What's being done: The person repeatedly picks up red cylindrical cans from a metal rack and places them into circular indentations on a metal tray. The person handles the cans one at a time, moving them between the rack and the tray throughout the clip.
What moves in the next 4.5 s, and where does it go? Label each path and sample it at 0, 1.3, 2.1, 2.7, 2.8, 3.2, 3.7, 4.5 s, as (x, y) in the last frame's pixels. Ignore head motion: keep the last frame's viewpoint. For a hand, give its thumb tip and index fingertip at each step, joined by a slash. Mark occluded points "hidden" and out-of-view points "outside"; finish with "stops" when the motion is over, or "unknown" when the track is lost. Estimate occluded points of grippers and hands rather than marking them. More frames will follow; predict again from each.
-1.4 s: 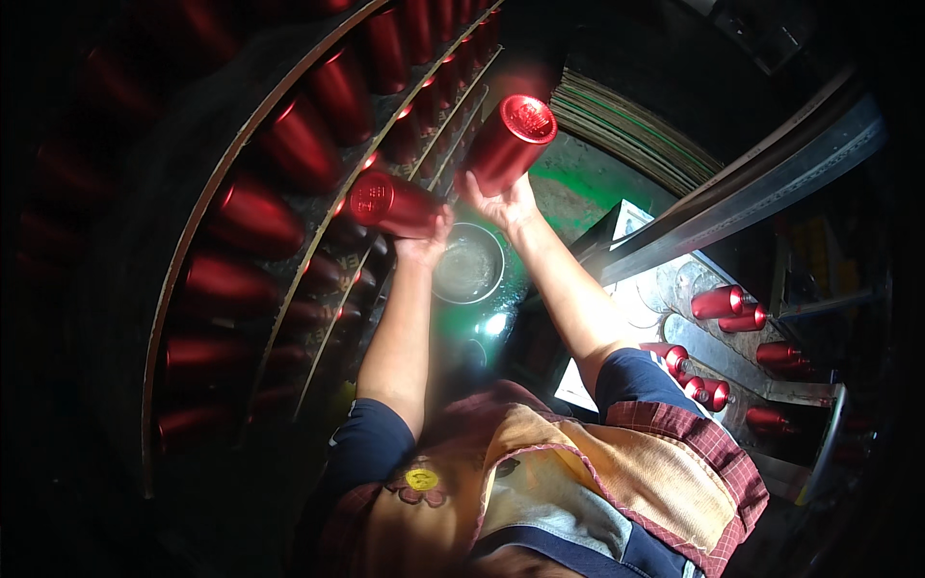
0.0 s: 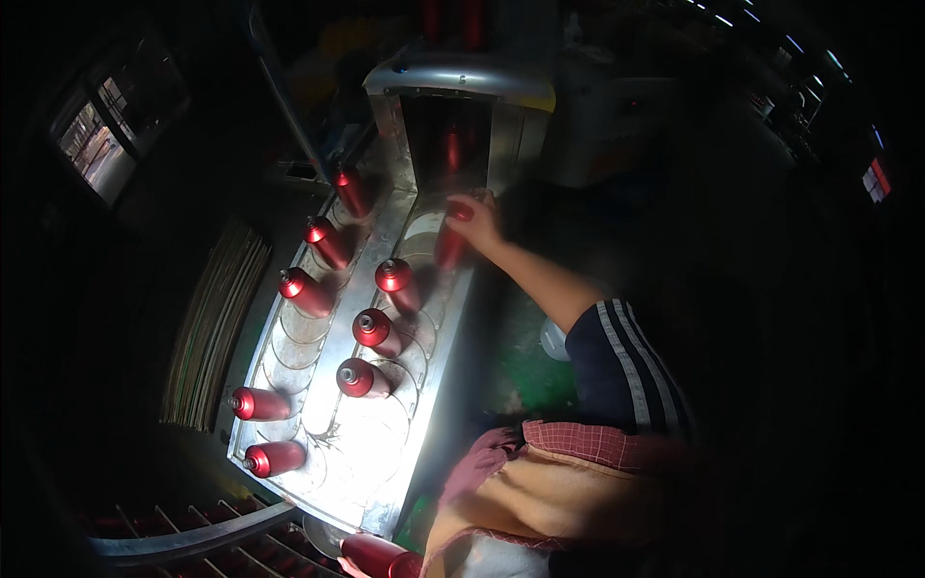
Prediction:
red metal bottle: (455, 231) (451, 149) hidden hidden hidden hidden hidden hidden
red metal bottle: (382, 558) (368, 338) (379, 430) hidden hidden hidden hidden hidden
left hand: (351, 485)/(345, 474) (383, 351)/(381, 341) outside unknown
right hand: (450, 223)/(452, 200) (516, 283)/(508, 273) (397, 551)/(389, 559) unknown

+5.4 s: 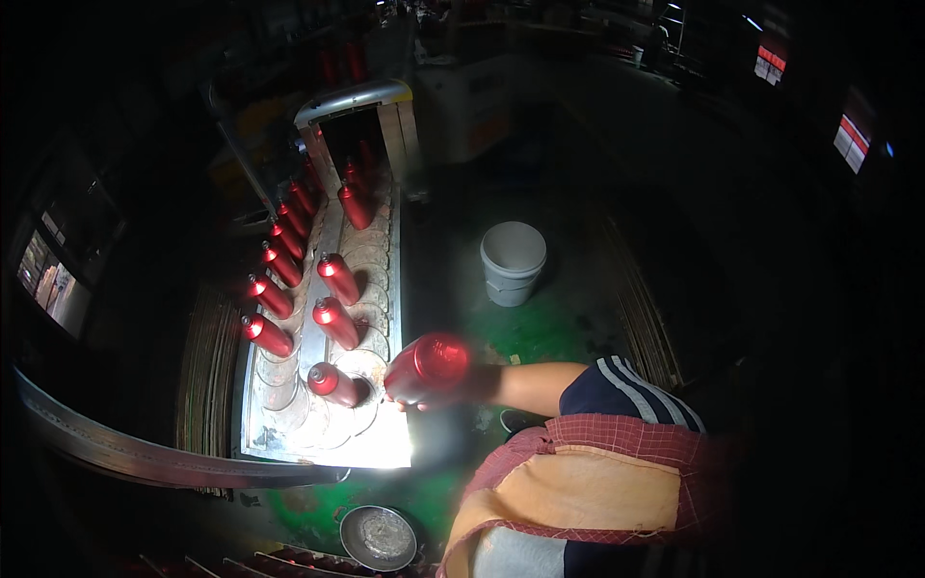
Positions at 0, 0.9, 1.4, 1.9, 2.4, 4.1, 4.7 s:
red metal bottle: (429, 370) (477, 253) (520, 257) (427, 248) (353, 258) hidden hidden
red metal bottle: hidden outside (387, 519) (343, 327) (358, 287) hidden hidden
left hand: (333, 508)/(336, 494) outside (340, 533)/(337, 521) (330, 316)/(315, 309) (372, 279)/(362, 265) unknown
right hand: (424, 410)/(393, 377) (461, 242)/(428, 258) (519, 232)/(490, 245) (436, 208)/(428, 206) (348, 260)/(336, 251) unknown

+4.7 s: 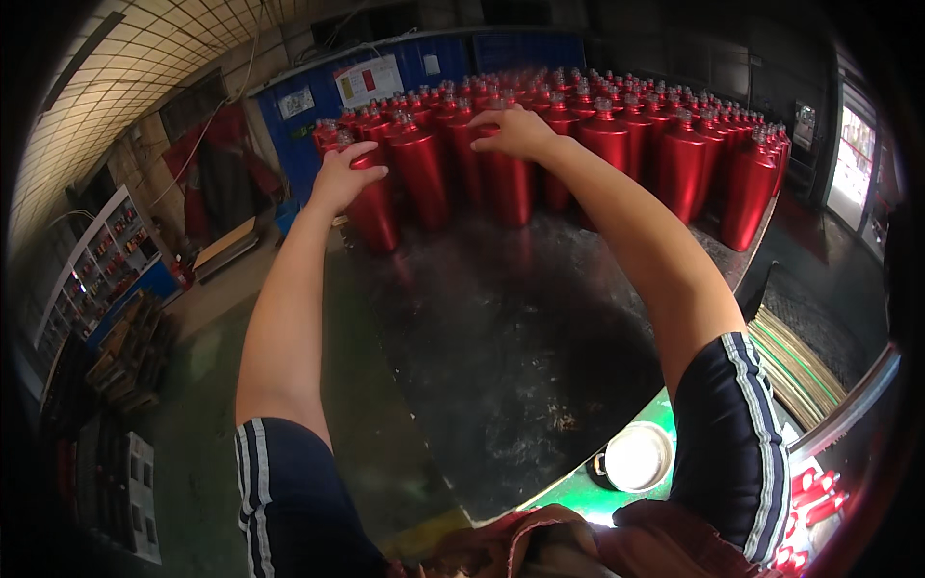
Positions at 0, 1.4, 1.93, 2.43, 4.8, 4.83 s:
red metal bottle: (506, 171) (732, 425) (719, 382) (721, 410) hidden hidden
red metal bottle: (369, 198) (588, 554) (643, 413) (634, 411) hidden hidden
left hand: (380, 171)/(371, 147) (509, 528)/(541, 494) (637, 407)/(657, 412) (635, 409)/(649, 411) unknown
right hand: (474, 151)/(471, 124) (779, 426)/(774, 410) (729, 390)/(709, 383) (733, 403)/(713, 395) unknown

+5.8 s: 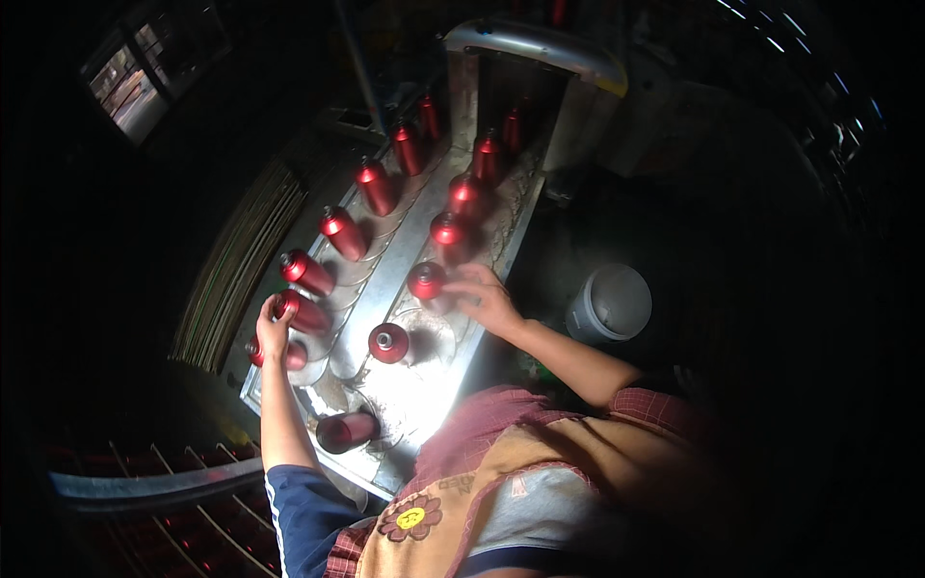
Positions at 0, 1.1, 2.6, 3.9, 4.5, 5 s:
red metal bottle: (429, 283) (494, 151) hidden hidden hidden hidden
left hand: (291, 307)/(274, 296) (451, 327)/(456, 329) unknown
right hand: (462, 303)/(448, 288) (518, 329)/(503, 311) outside unknown

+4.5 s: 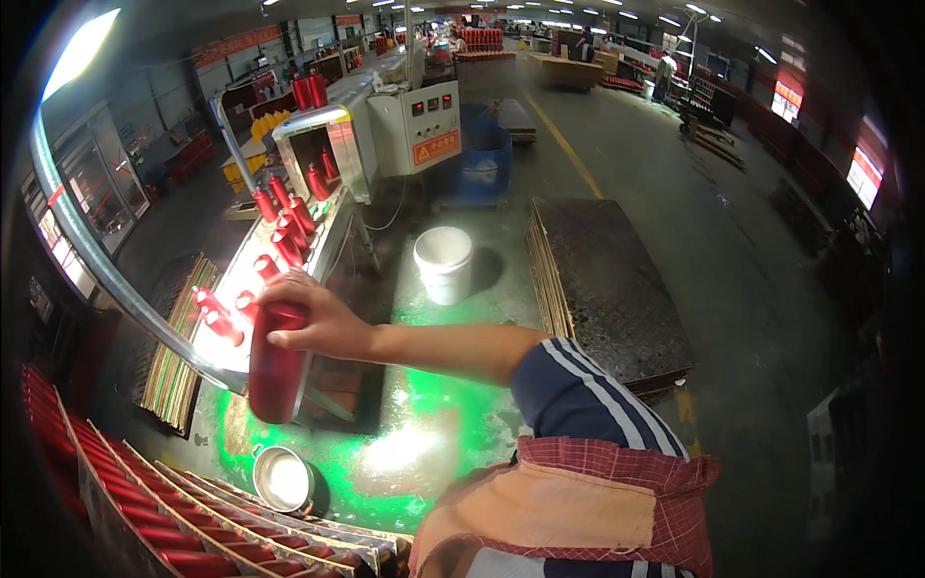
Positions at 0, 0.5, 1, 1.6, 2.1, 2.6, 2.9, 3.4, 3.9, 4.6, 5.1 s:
red metal bottle: (279, 358) (317, 358) (215, 379) (171, 439) (181, 457) (261, 366) (252, 329) (253, 326) hidden hidden hidden
red metal bottle: hidden (290, 505) (227, 484) (209, 508) (216, 523) (254, 458) (232, 373) (252, 352) hidden hidden hidden
left hand: (265, 545)/(258, 498) (233, 511)/(225, 483) (186, 494)/(184, 469) (208, 510)/(205, 495) (217, 519)/(214, 506) (226, 456)/(228, 450) (243, 368)/(233, 362) (235, 407)/(230, 400) outside unknown
right hand: (274, 347)/(259, 306) (326, 332)/(320, 310) (217, 344)/(214, 333) (173, 428)/(174, 446) (181, 441)/(180, 462) (251, 341)/(250, 341) (254, 337)/(243, 331) (261, 328)/(251, 326) unknown

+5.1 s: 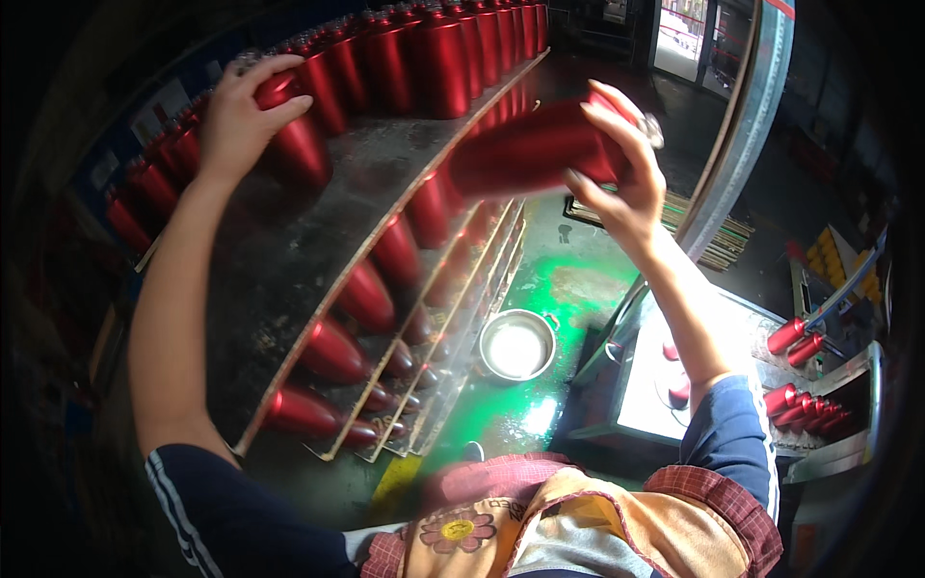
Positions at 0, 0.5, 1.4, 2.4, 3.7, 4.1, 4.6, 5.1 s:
red metal bottle: (542, 150) (653, 356) (552, 261) (735, 388) hidden hidden hidden hidden
red metal bottle: (289, 127) (487, 399) (456, 269) (694, 376) hidden hidden hidden hidden
red metal bottle: hidden hidden hidden hidden (467, 59) (621, 173) (684, 313) (632, 242)
red metal bottle: hidden hidden hidden hidden (404, 61) (428, 67) (550, 303) (533, 273)
left hand: (300, 100)/(295, 60) (435, 347)/(429, 311) (478, 276)/(493, 270) (707, 390)/(718, 381) (427, 42)/(424, 21) (444, 43)/(443, 2) (518, 258)/(505, 241) (521, 275)/(542, 275)
right hand: (564, 181)/(584, 116) (679, 353)/(688, 321) (584, 265)/(550, 262) (721, 391)/(729, 373) (453, 51)/(448, 20) (646, 178)/(662, 142) (735, 298)/(724, 278) (649, 255)/(623, 252)

